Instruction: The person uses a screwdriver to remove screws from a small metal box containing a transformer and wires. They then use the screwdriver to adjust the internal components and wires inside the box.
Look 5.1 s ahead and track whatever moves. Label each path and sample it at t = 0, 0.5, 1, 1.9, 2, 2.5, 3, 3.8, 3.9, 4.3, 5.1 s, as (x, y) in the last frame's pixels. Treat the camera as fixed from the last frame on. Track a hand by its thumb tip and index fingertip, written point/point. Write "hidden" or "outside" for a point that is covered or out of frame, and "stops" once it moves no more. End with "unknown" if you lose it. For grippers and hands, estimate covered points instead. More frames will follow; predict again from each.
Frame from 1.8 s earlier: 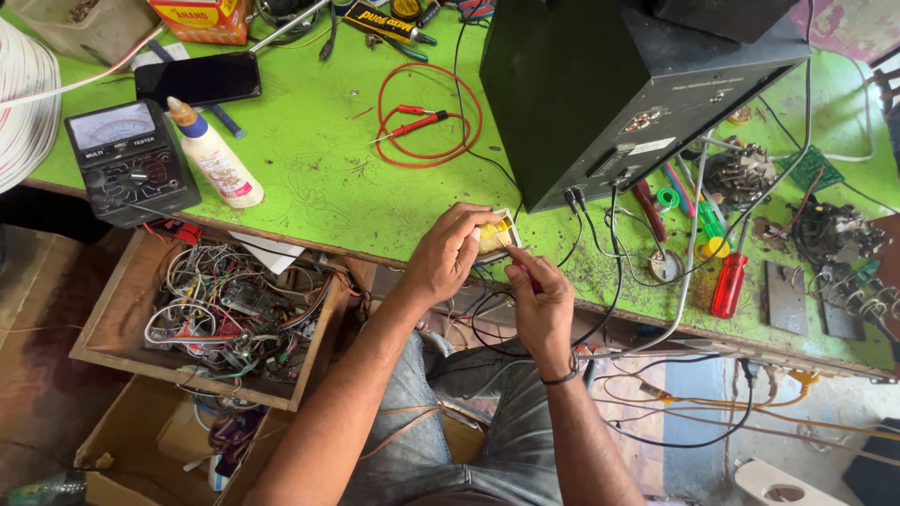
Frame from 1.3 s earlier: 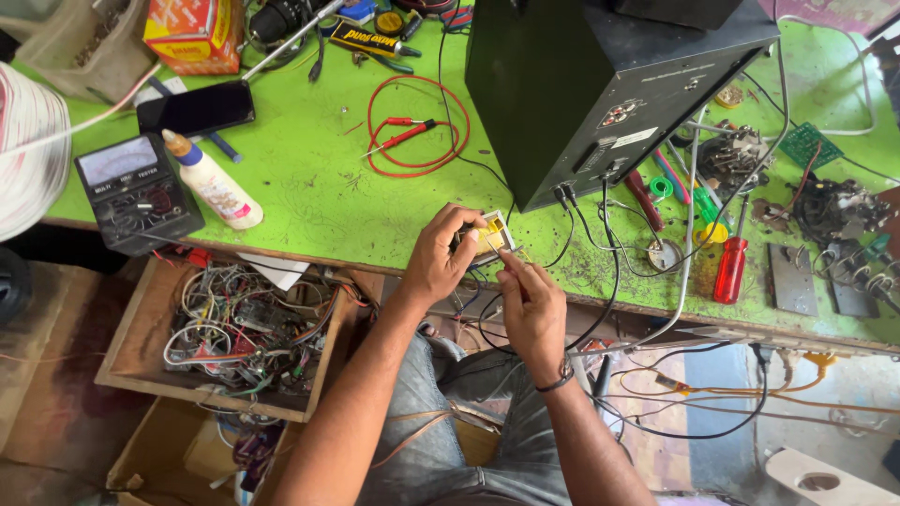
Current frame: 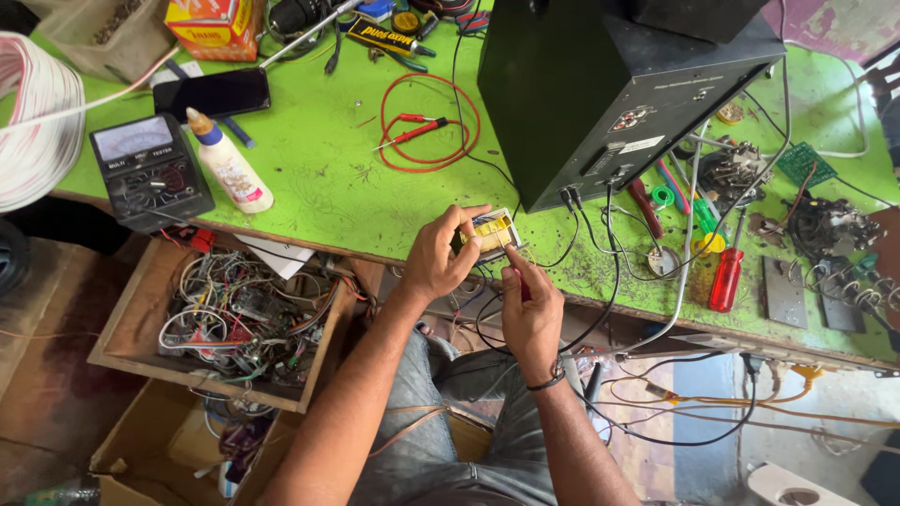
small screwdriver with dark red handle: (519, 277) (518, 279) (519, 280) (513, 277) (514, 277) (564, 247) (547, 252) (546, 254) (545, 254) (546, 253) (565, 274)
left hand: (477, 237)/(479, 214) (475, 237)/(474, 224) (475, 234)/(473, 224) (482, 227)/(476, 219) (483, 230)/(480, 214) (480, 232)/(477, 220) (480, 232)/(480, 218) (480, 234)/(479, 220) (480, 233)/(478, 221) (481, 233)/(475, 220) (503, 274)/(484, 203)
right hand: (507, 269)/(510, 249) (506, 271)/(509, 249) (506, 271)/(509, 248) (503, 272)/(507, 249) (504, 273)/(507, 250) (556, 239)/(560, 227) (541, 245)/(545, 233) (540, 245)/(544, 235) (541, 247)/(544, 235) (540, 246)/(545, 235) (557, 273)/(559, 260)

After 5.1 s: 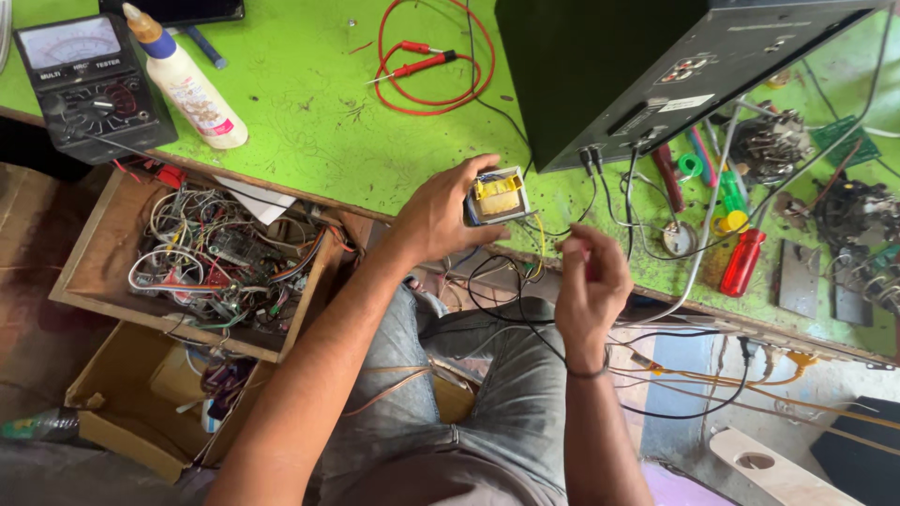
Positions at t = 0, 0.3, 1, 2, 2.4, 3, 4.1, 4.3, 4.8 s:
small screwdriver with dark red handle: (574, 242) (533, 246) (532, 232) (517, 249) (516, 247) (516, 248) (503, 220) (501, 214) (513, 237)
left hand: (506, 237)/(491, 155) (502, 236)/(494, 165) (508, 239)/(494, 166) (499, 235)/(487, 166) (497, 235)/(486, 168) (498, 237)/(485, 168) (490, 227)/(481, 166) (488, 221)/(480, 165) (496, 216)/(478, 164)
right hand: (565, 240)/(568, 226) (525, 240)/(526, 224) (527, 229)/(525, 215) (511, 242)/(516, 227) (511, 245)/(514, 228) (510, 248)/(515, 230) (499, 231)/(504, 213) (495, 233)/(501, 214) (507, 239)/(514, 222)

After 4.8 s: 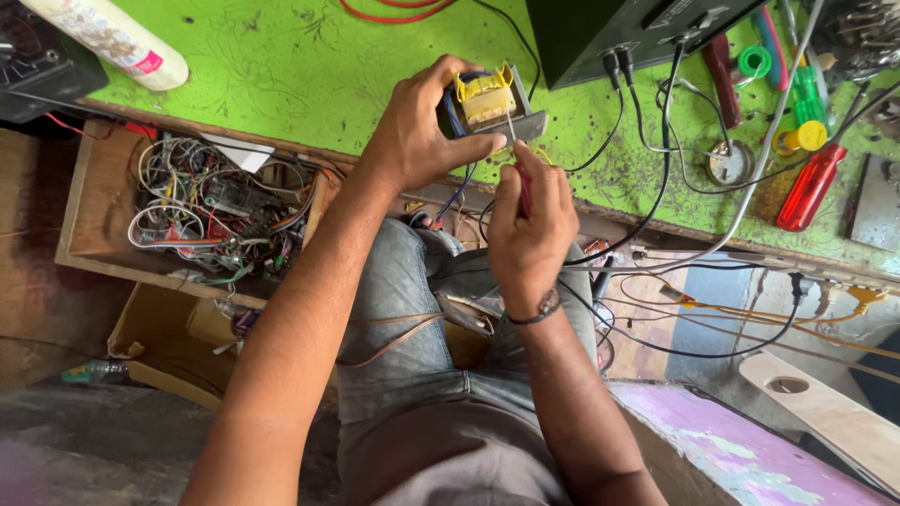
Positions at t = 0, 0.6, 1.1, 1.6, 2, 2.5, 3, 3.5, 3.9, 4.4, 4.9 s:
small yellow transformer in metal frame with wires: (488, 103) (490, 104) (490, 105) (497, 113) (503, 118) stops
small screwdriver with dark red handle: (520, 169) (520, 152) (509, 147) (530, 146) (517, 150) (521, 176) (536, 161) (542, 179) (544, 179) (542, 174) (534, 173)
left hand: (501, 143)/(476, 77) (500, 147)/(480, 74) (501, 148)/(478, 78) (505, 152)/(482, 79) (515, 154)/(483, 82) (505, 157)/(487, 79) (513, 157)/(490, 78) (512, 165)/(505, 78) stops
right hand: (514, 172)/(521, 150) (510, 144)/(512, 128) (503, 142)/(505, 125) (525, 143)/(523, 131) (512, 162)/(518, 146) (516, 170)/(517, 155) (529, 150)/(527, 142) (533, 162)/(535, 153) (533, 169)/(539, 159) (533, 168)/(537, 159) (525, 168)/(532, 154)

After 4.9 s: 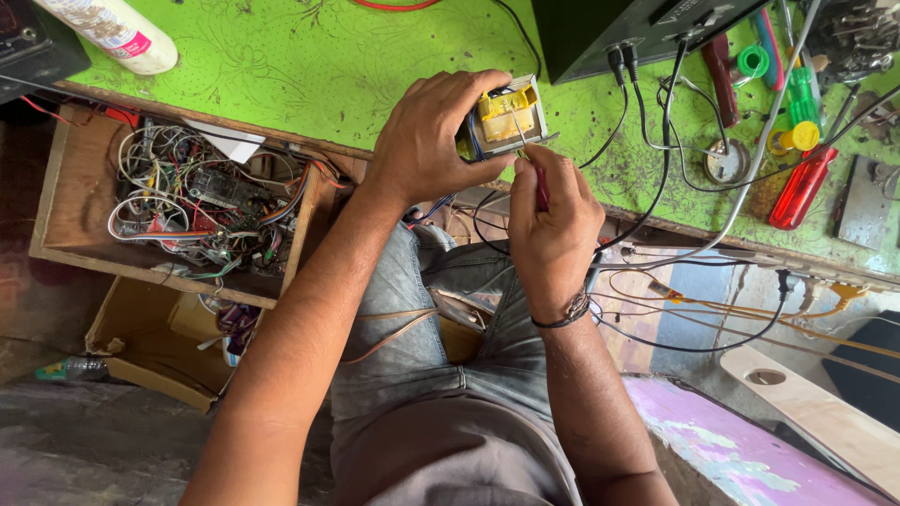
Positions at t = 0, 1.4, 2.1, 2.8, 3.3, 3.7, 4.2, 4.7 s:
left hand: (510, 159)/(503, 73) (506, 160)/(507, 65) (499, 170)/(507, 90) (499, 164)/(500, 89) (493, 166)/(500, 93) (510, 150)/(505, 92) (487, 97)/(482, 106) (464, 114)/(485, 73)
right hand: (526, 163)/(533, 149) (515, 167)/(524, 157) (506, 164)/(518, 150) (506, 168)/(513, 157) (517, 163)/(529, 155) (514, 164)/(526, 158) (513, 162)/(525, 156) (519, 158)/(530, 150)

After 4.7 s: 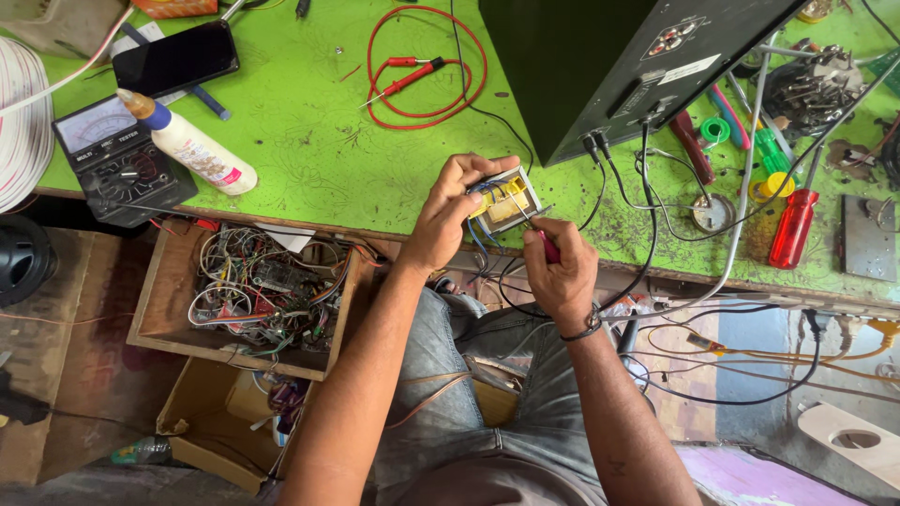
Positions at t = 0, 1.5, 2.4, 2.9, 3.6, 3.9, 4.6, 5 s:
small screwdriver with dark red handle: (540, 236) (553, 227) (560, 233) (547, 242) (533, 248) (542, 244) (564, 227) (554, 240)
left hand: (476, 199)/(489, 167) (486, 192)/(501, 186) (484, 191)/(517, 177) (482, 192)/(502, 172) (478, 195)/(508, 186) (481, 193)/(517, 182) (511, 210)/(508, 172) (495, 225)/(497, 202)
right hand: (528, 230)/(538, 222) (546, 219)/(545, 208) (551, 228)/(548, 218) (538, 235)/(540, 224) (527, 241)/(530, 229) (535, 239)/(536, 227) (555, 216)/(554, 207) (544, 232)/(548, 228)

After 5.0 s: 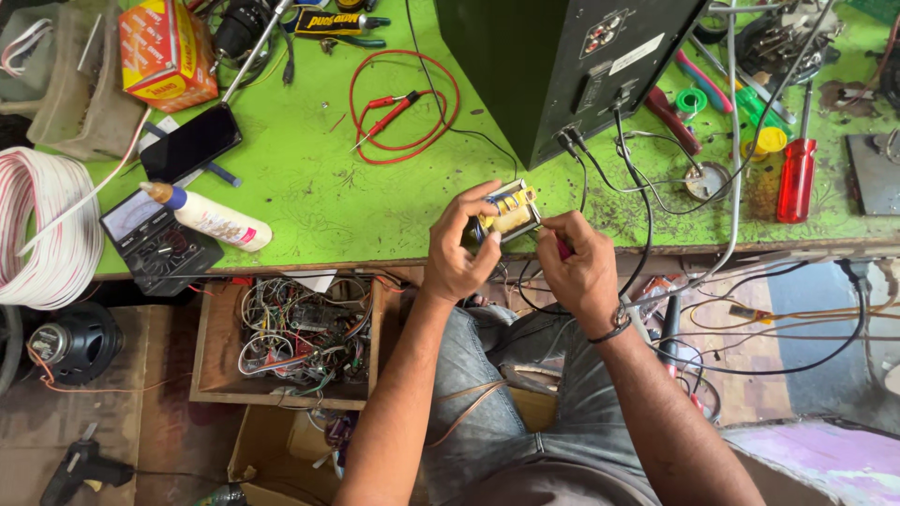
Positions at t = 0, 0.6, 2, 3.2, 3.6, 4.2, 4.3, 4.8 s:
small yellow transformer in metal frame with wires: (508, 212) (508, 227) (507, 223) (611, 355) (693, 459) (477, 203) stops
small screwdriver with dark red handle: (554, 238) (555, 250) (572, 232) (582, 209) (579, 210) (559, 201) (559, 202) (564, 208)
left hand: (492, 234)/(489, 212) (497, 249)/(493, 231) (526, 245)/(501, 204) unknown
right hand: (543, 231)/(546, 227) (544, 246)/(548, 240) (573, 235)/(583, 216) (587, 221)/(584, 207) (586, 224)/(583, 212) (566, 208)/(563, 204) (566, 208)/(562, 205) (571, 217)/(565, 210)

